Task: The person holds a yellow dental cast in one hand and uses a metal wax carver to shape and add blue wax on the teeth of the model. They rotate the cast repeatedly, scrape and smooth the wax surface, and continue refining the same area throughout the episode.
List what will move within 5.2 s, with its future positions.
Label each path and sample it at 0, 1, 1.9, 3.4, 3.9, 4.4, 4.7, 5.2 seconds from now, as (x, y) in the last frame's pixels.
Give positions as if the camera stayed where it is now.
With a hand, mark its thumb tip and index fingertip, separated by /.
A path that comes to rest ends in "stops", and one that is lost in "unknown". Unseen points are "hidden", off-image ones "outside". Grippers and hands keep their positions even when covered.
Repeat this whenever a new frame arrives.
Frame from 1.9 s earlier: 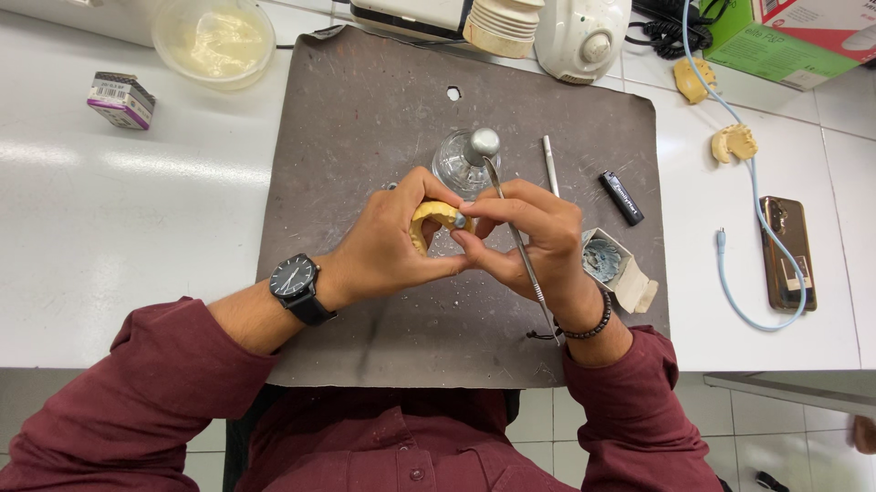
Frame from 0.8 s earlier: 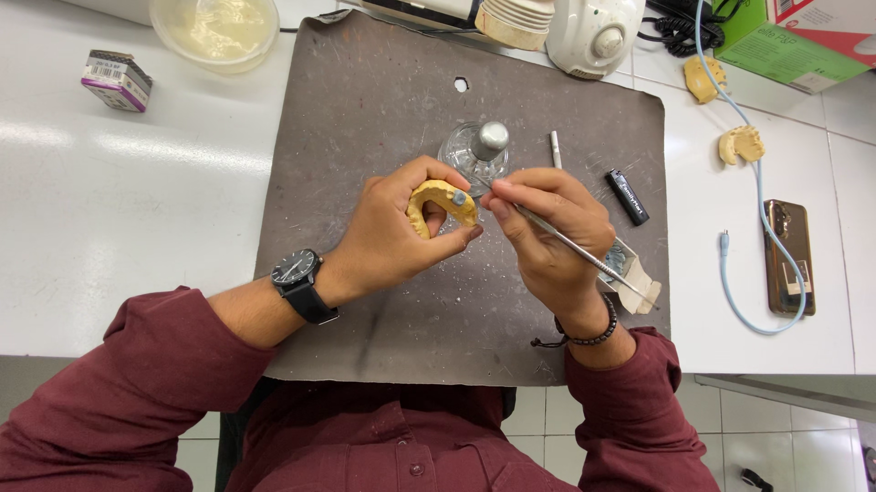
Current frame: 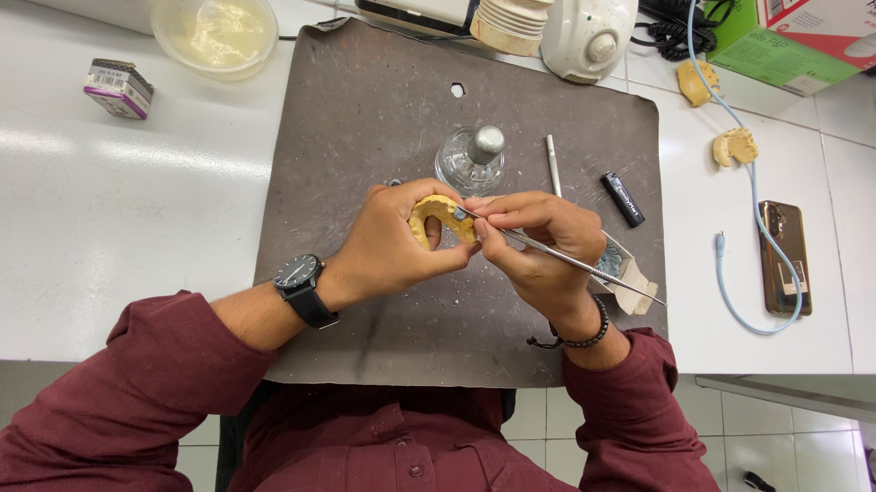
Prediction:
metal wax carver: (558, 254) (554, 243) (554, 245) (562, 237) (565, 260) (561, 263) (558, 254) (567, 267)

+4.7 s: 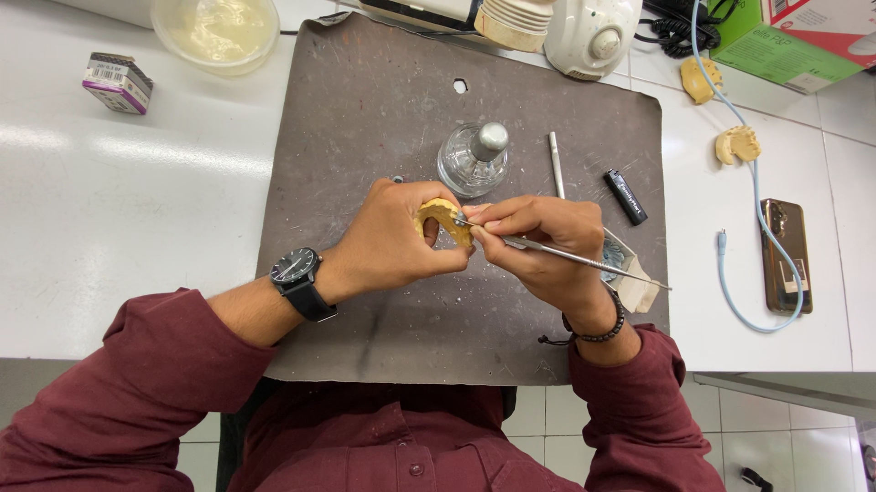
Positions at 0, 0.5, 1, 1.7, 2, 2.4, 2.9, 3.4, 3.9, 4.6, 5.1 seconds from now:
yellow dental cast with blue wax: (443, 215) (447, 211) (445, 210) (445, 216) (445, 214) (441, 215) (441, 205) (443, 186) (462, 188) (447, 214) (454, 223)
metal wax carver: (561, 253) (570, 266) (560, 270) (570, 251) (570, 255) (562, 255) (629, 227) (617, 218) (608, 217) (574, 228) (567, 246)
left hand: (467, 250)/(457, 226) (471, 243)/(459, 213) (469, 242)/(460, 213) (467, 250)/(459, 223) (469, 251)/(460, 221) (467, 249)/(457, 222) (477, 241)/(464, 209) (465, 234)/(475, 177) (462, 218)/(489, 179) (479, 256)/(480, 158) (480, 250)/(458, 189)
right hand: (478, 229)/(492, 230) (486, 231)/(501, 228) (480, 226)/(497, 228) (481, 232)/(496, 233) (484, 228)/(500, 228) (476, 234)/(490, 235) (561, 193)/(539, 181) (607, 180)/(516, 190) (629, 181)/(513, 212) (510, 193)/(499, 191) (498, 202)/(510, 183)

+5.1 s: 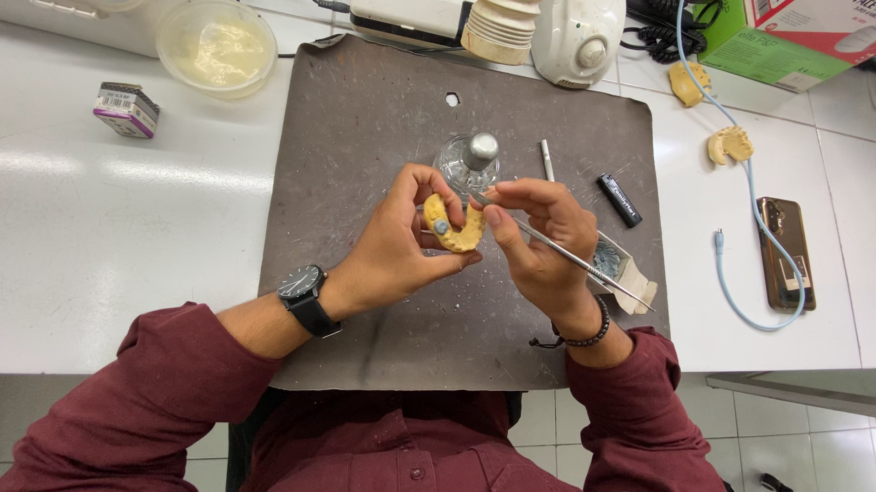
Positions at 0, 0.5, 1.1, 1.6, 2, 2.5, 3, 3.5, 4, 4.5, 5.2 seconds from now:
yellow dental cast with blue wax: (450, 231) (444, 219) (444, 225) (445, 231) (442, 233) (442, 234) (442, 235) (441, 235) (440, 234) (431, 233) (425, 232)
metal wax carver: (561, 250) (541, 283) (534, 271) (546, 285) (541, 286) (542, 286) (547, 284) (544, 282) (545, 284) (532, 285) (524, 279)
left hand: (477, 257)/(453, 198) (469, 244)/(444, 168) (472, 256)/(449, 146) (475, 257)/(469, 186) (475, 260)/(469, 189) (473, 258)/(468, 187) (474, 260)/(470, 189) (471, 262)/(470, 191) (472, 262)/(471, 190) (459, 258)/(460, 192) (454, 258)/(457, 194)
right hand: (493, 209)/(504, 190) (458, 247)/(469, 239) (456, 252)/(461, 235) (464, 242)/(479, 246) (460, 246)/(474, 251) (460, 247)/(477, 250) (460, 250)/(476, 250) (457, 254)/(473, 252) (459, 254)/(472, 251) (450, 254)/(461, 249) (446, 255)/(455, 248)

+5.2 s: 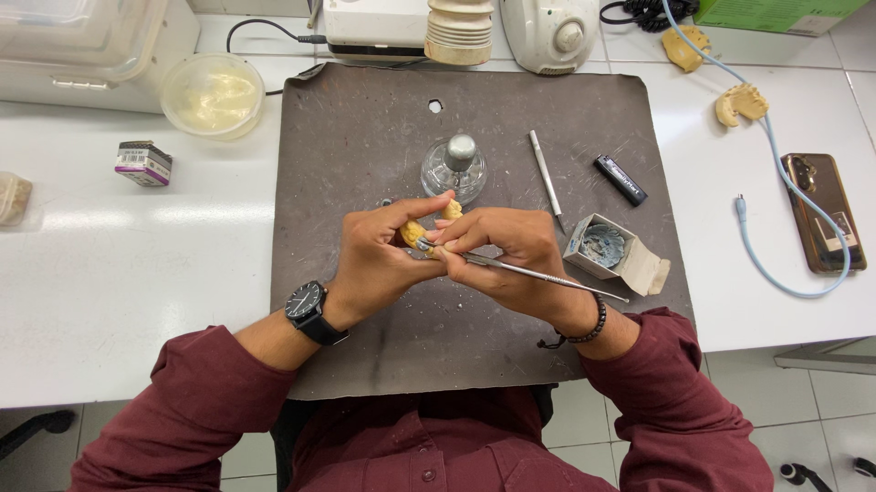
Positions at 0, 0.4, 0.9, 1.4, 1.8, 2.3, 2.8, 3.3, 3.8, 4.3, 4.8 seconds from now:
metal wax carver: (526, 272) (527, 274) (528, 274) (530, 272) (529, 273) (538, 276) (535, 277) (533, 269) (537, 274) (536, 277) (573, 244)
right hand: (446, 258)/(452, 250) (444, 260)/(451, 251) (447, 263)/(454, 254) (448, 264)/(459, 256) (447, 263)/(458, 257) (451, 255)/(463, 251) (453, 263)/(462, 257) (451, 259)/(460, 251) (453, 259)/(464, 254) (449, 262)/(461, 254) (482, 229)/(495, 229)

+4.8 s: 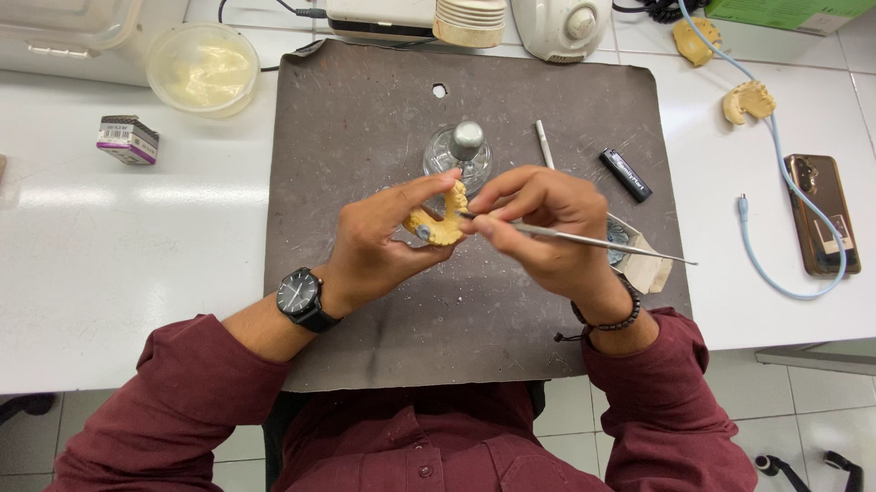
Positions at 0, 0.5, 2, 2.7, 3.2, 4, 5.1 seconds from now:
yellow dental cast with blue wax: (439, 225) (418, 217) (428, 199) (423, 204) (427, 207) stops
metal wax carver: (578, 239) (596, 187) (566, 215) (549, 235) (550, 232) (546, 232) (546, 239)
left hand: (458, 246)/(453, 175) (437, 237)/(426, 142) (455, 240)/(443, 184) (456, 238)/(445, 204) (457, 241)/(448, 209) (452, 244)/(444, 209) (452, 248)/(445, 215)
right hand: (485, 221)/(498, 222) (512, 189)/(489, 182) (467, 211)/(467, 216) (474, 217)/(480, 203) (470, 211)/(485, 212) (470, 212)/(483, 211) (468, 219)/(481, 217)

